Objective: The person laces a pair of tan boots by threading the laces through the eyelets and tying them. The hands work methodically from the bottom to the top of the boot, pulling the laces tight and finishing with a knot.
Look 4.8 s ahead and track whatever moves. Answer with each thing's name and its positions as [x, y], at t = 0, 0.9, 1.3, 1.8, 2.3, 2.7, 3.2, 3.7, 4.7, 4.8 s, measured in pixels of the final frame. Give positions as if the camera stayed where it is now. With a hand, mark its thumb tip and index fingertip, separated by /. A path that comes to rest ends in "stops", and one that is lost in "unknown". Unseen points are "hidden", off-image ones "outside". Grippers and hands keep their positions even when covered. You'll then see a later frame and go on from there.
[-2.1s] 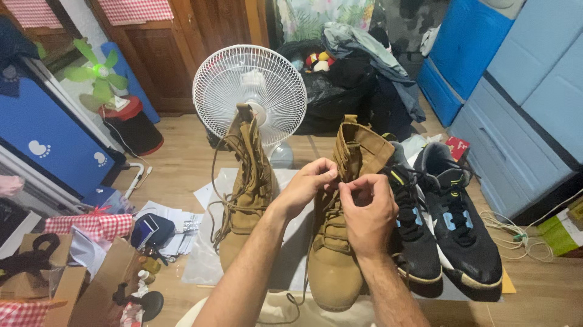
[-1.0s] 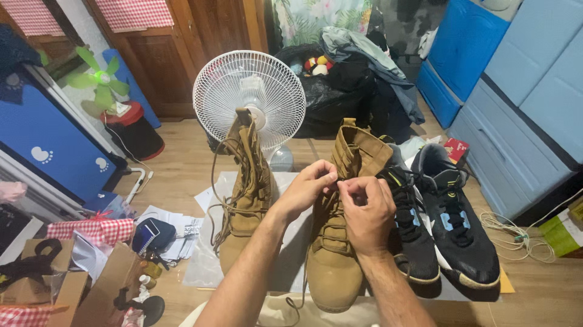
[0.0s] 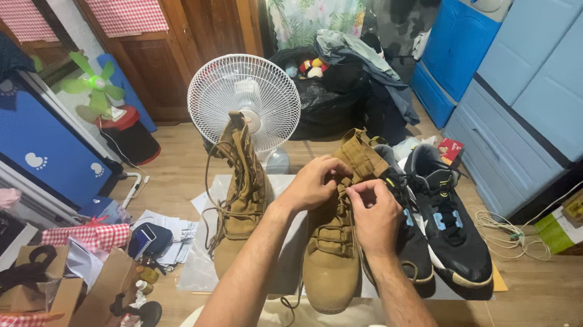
left hand: [332, 183]/[347, 173] [345, 171]/[344, 172] [344, 172]/[345, 171] [339, 175]/[334, 169] [336, 195]/[336, 182] [331, 190]/[330, 185] [338, 190]/[329, 184] [333, 190]/[327, 180] stops
right hand: [350, 188]/[358, 189] [346, 182]/[357, 190] [346, 180]/[356, 188] [348, 184]/[358, 189] [346, 187]/[356, 180] [344, 185]/[347, 177] [349, 186]/[351, 182] stops

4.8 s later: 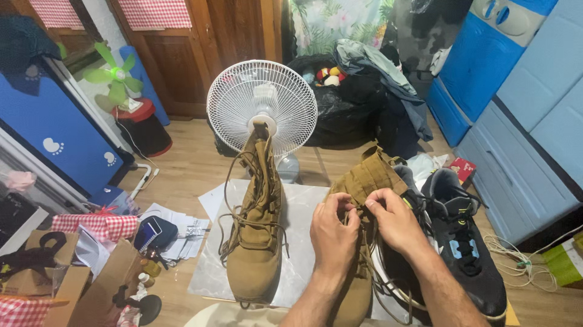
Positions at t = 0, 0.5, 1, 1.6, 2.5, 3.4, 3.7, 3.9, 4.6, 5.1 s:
right hand: [370, 202]/[372, 201] [370, 202]/[372, 202] [370, 202]/[371, 202] [364, 204]/[369, 202] [367, 198]/[364, 201] [365, 199]/[362, 204] [364, 199]/[362, 204] [359, 205]/[365, 203] [365, 204]/[364, 199] [367, 207]/[367, 198]

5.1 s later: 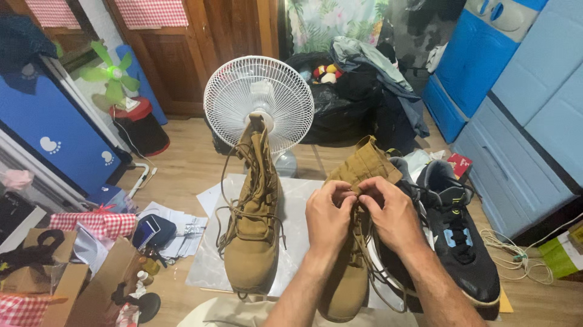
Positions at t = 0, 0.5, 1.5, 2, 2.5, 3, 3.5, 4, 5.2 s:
brown boot lace: [357, 207] [364, 204] [339, 191] [328, 218] [336, 207] [329, 206] [332, 210] [336, 200] [322, 203]
left hand: [352, 196]/[348, 187] [360, 200]/[358, 183] [290, 171]/[299, 168] [331, 182]/[338, 181] [331, 201]/[334, 200] [325, 215]/[325, 211] [341, 203]/[344, 193] [321, 169]/[327, 170] [293, 201]/[283, 194]
right hand: [363, 197]/[363, 188] [370, 191]/[375, 188] [364, 186]/[357, 182] [334, 238]/[325, 229] [346, 208]/[348, 178] [351, 197]/[345, 194] [347, 215]/[335, 194] [364, 223]/[372, 195] [356, 235]/[359, 211]

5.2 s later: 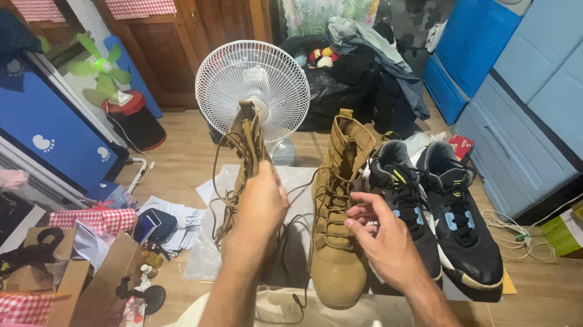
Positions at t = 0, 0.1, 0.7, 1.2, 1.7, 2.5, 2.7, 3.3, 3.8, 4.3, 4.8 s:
brown boot lace: [314, 191] [323, 193] [329, 199] [342, 186] [373, 188] [381, 176] [374, 190] [350, 197] [338, 198] [333, 196] [330, 193]
left hand: [285, 189]/[274, 183] [296, 184]/[287, 180] [337, 205]/[331, 187] [298, 185]/[296, 176] [345, 213]/[347, 178] [326, 195]/[324, 193] [353, 161]/[327, 153] [320, 165]/[326, 169] [314, 174]/[321, 181] stops
right hand: [350, 222]/[352, 197] [347, 223]/[350, 198] [342, 226]/[342, 205] [423, 202]/[411, 188] [448, 183]/[430, 178] [511, 182]/[493, 141] [462, 160]/[437, 154] [356, 191]/[356, 188] [341, 185]/[342, 181] [336, 184]/[337, 181] [332, 186]/[336, 176]

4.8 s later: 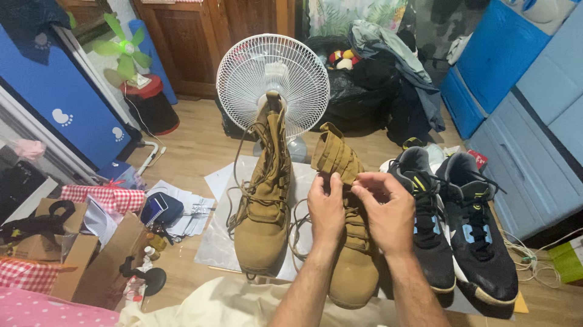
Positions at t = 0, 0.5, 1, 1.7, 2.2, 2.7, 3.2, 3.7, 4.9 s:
tan combat boot: [352, 215] [351, 215] [351, 213] [355, 215] [356, 212] [356, 212] [356, 212] [356, 212] [369, 211]
brown boot lace: [353, 194] [349, 194] [348, 192] [403, 206] [384, 199] [355, 225] [378, 219] [383, 183] [389, 176]
left hand: [335, 175]/[338, 179] [336, 176]/[339, 181] [338, 175]/[339, 178] [380, 183]/[379, 176] [364, 223]/[378, 204] [363, 204]/[373, 193] [356, 217]/[372, 188] [342, 171]/[340, 170] [367, 168]/[374, 153]
right hand: [355, 187]/[360, 178] [348, 188]/[355, 176] [351, 181]/[356, 178] [480, 182]/[468, 172] [382, 203]/[369, 193] [381, 243]/[362, 237] [378, 210]/[366, 195] [420, 188]/[405, 180] [403, 165]/[402, 159]

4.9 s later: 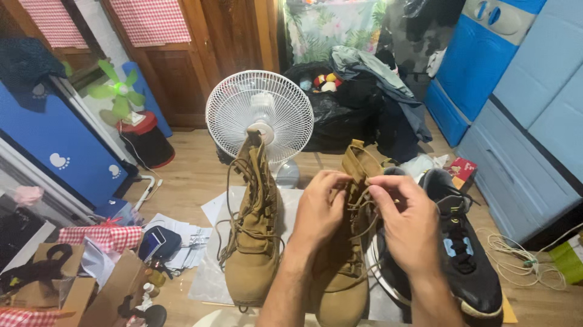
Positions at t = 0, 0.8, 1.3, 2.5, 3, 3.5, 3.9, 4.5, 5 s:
brown boot lace: [361, 200] [359, 209] [347, 206] [344, 208] [351, 209] [351, 207] [355, 209] stops
left hand: [341, 192]/[347, 178] [354, 190]/[355, 181] [345, 181]/[343, 182] [345, 184]/[345, 184] [350, 189]/[348, 181] [354, 186]/[354, 183] [359, 187]/[356, 185] [361, 184]/[360, 188] [362, 184]/[363, 186]
right hand: [372, 189]/[371, 182] [366, 198]/[368, 194] [354, 194]/[366, 189] [351, 199]/[360, 205] [362, 197]/[370, 204] [356, 193]/[365, 201] [360, 198]/[370, 201] [365, 197]/[376, 201] [365, 195]/[375, 201]

